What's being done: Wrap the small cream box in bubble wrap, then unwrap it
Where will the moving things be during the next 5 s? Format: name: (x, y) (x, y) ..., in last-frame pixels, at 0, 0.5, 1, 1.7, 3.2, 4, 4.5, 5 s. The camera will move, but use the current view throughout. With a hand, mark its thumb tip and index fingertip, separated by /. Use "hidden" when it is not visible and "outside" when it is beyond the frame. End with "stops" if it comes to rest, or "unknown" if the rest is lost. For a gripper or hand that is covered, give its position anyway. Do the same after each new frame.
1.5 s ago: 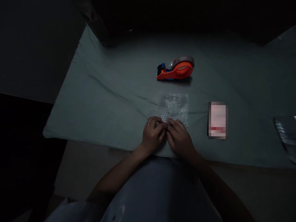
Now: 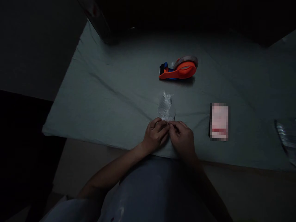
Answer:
small cream box: (168, 126) (168, 127) (167, 126) (166, 128) (167, 120) (171, 125) (166, 124) (169, 125)
bubble wrap sheet: (167, 110) (167, 111) (169, 111) (168, 113) (167, 114) (171, 125) (166, 123) (167, 124)
left hand: (168, 132)/(171, 127) (164, 116)/(166, 112) (167, 109)/(168, 104) (169, 109)/(162, 99) (171, 113)/(171, 108) (175, 133)/(173, 118) (172, 125)/(168, 117) (170, 125)/(167, 113)
right hand: (172, 126)/(167, 124) (168, 128)/(166, 126) (169, 128)/(164, 126) (170, 132)/(165, 124) (168, 125)/(167, 111) (180, 116)/(179, 104) (173, 126)/(169, 125) (175, 132)/(177, 120)

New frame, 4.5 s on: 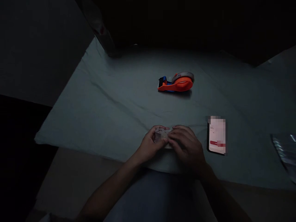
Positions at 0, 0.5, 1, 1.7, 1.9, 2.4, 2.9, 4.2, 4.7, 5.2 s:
small cream box: (164, 136) (167, 138) (158, 126) (160, 132) (160, 132) (164, 130) (163, 131) (163, 135) stops
bubble wrap sheet: (163, 136) (165, 136) (159, 127) (160, 131) (161, 131) (164, 129) (163, 130) (163, 129) (166, 125) (165, 124)
left hand: (169, 139)/(166, 129) (167, 138)/(165, 125) (156, 126)/(150, 113) (165, 137)/(160, 123) (166, 137)/(159, 122) (169, 137)/(163, 122) (167, 136)/(163, 122) (145, 137)/(145, 127) (159, 126)/(160, 122) (151, 125)/(149, 120)
right hand: (171, 139)/(167, 138) (172, 145)/(175, 133) (178, 138)/(177, 128) (167, 131)/(164, 128) (168, 132)/(166, 127) (173, 129)/(169, 129) (172, 128)/(169, 129) (183, 140)/(185, 136) (175, 128)/(172, 118) (179, 129)/(178, 125)

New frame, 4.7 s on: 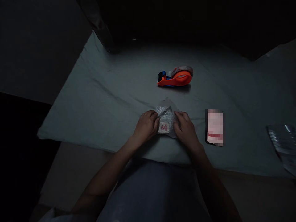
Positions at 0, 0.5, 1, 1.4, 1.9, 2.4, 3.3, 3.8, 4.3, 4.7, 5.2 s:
small cream box: (164, 127) (164, 127) (164, 127) (164, 127) (189, 129) (177, 125) (166, 125) stops
bubble wrap sheet: (166, 118) (164, 118) (163, 127) (163, 125) (159, 124) (162, 125) (164, 124) (164, 120) (165, 114) stops
left hand: (159, 119)/(160, 116) (151, 119)/(149, 114) (149, 147)/(148, 149) (170, 159)/(177, 151) (164, 153)/(172, 147) (171, 156)/(177, 149) (168, 151)/(177, 144) (155, 143)/(161, 137) (157, 119)/(154, 121) (157, 118)/(153, 122) (147, 123)/(145, 125)
right hand: (175, 121)/(171, 112) (178, 121)/(177, 119) (177, 152)/(177, 154) (171, 135)/(169, 131) (189, 135)/(193, 133) (179, 132)/(179, 129) (175, 136)/(177, 132) (180, 140)/(177, 139) (180, 123)/(180, 118) (165, 132)/(163, 125) (165, 133)/(163, 125)

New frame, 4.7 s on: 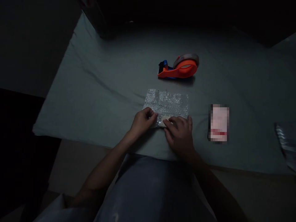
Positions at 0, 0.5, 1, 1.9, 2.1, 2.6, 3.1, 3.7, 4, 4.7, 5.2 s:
bubble wrap sheet: (166, 109) (166, 109) (174, 110) (174, 112) (175, 112) (170, 108) (167, 111) (166, 110) stops
left hand: (157, 114)/(153, 118) (146, 119)/(144, 122) (157, 117)/(158, 115) (166, 126)/(168, 124) (167, 126)/(168, 124) (168, 126)/(169, 121) (162, 128)/(169, 119) (163, 126)/(169, 122) (164, 122)/(170, 112) (165, 109)/(168, 109) (166, 99)/(155, 99)
right hand: (166, 129)/(163, 122) (165, 130)/(163, 121) (165, 131)/(162, 121) (178, 130)/(179, 121) (186, 129)/(191, 122) (176, 126)/(184, 115) (172, 130)/(169, 117) (171, 132)/(167, 122) (169, 131)/(165, 121) (167, 130)/(164, 120) (170, 123)/(163, 114)

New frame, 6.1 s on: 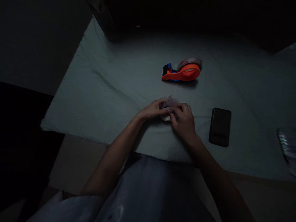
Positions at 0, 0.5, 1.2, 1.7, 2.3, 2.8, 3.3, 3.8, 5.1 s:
small cream box: (167, 115) (168, 114) (167, 121) (167, 129) (163, 129) (165, 117) (164, 119) (160, 128) (163, 119)
bubble wrap sheet: (169, 109) (169, 110) (167, 118) (167, 127) (164, 127) (165, 116) (165, 117) (162, 127) (164, 112)
left hand: (174, 112)/(175, 104) (170, 106)/(171, 106) (173, 124)/(168, 109) (169, 128)/(168, 118) (165, 124)/(164, 118) (166, 123)/(166, 106) (164, 125)/(165, 110) (166, 131)/(165, 121) (162, 123)/(160, 106)
right hand: (171, 113)/(169, 109) (171, 119)/(169, 108) (172, 128)/(169, 117) (173, 121)/(172, 123) (170, 135)/(164, 129) (184, 131)/(183, 121) (171, 129)/(169, 118) (171, 128)/(168, 128) (176, 114)/(178, 107)

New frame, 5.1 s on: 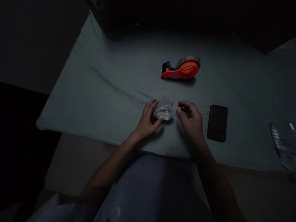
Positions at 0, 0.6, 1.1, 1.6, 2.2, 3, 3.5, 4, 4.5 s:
small cream box: (163, 115) (162, 124) (163, 122) (163, 122) (163, 122) (176, 118) (195, 121) (165, 118) (164, 119)
bubble wrap sheet: (164, 109) (162, 118) (164, 114) (164, 111) (164, 121) (160, 122) stops
left hand: (162, 119)/(160, 102) (143, 123)/(142, 116) (153, 117)/(159, 110) (152, 111)/(149, 104) (147, 135)/(147, 135) (160, 148)/(167, 142) (161, 145)/(168, 140) (162, 145)/(168, 139) (161, 144)/(168, 137)
right hand: (176, 110)/(177, 103) (180, 131)/(182, 134) (171, 117)/(169, 110) (177, 115)/(177, 111) (175, 144)/(175, 146) (176, 124)/(177, 120) (194, 127)/(198, 124) (168, 123)/(166, 122) (169, 126)/(170, 122)

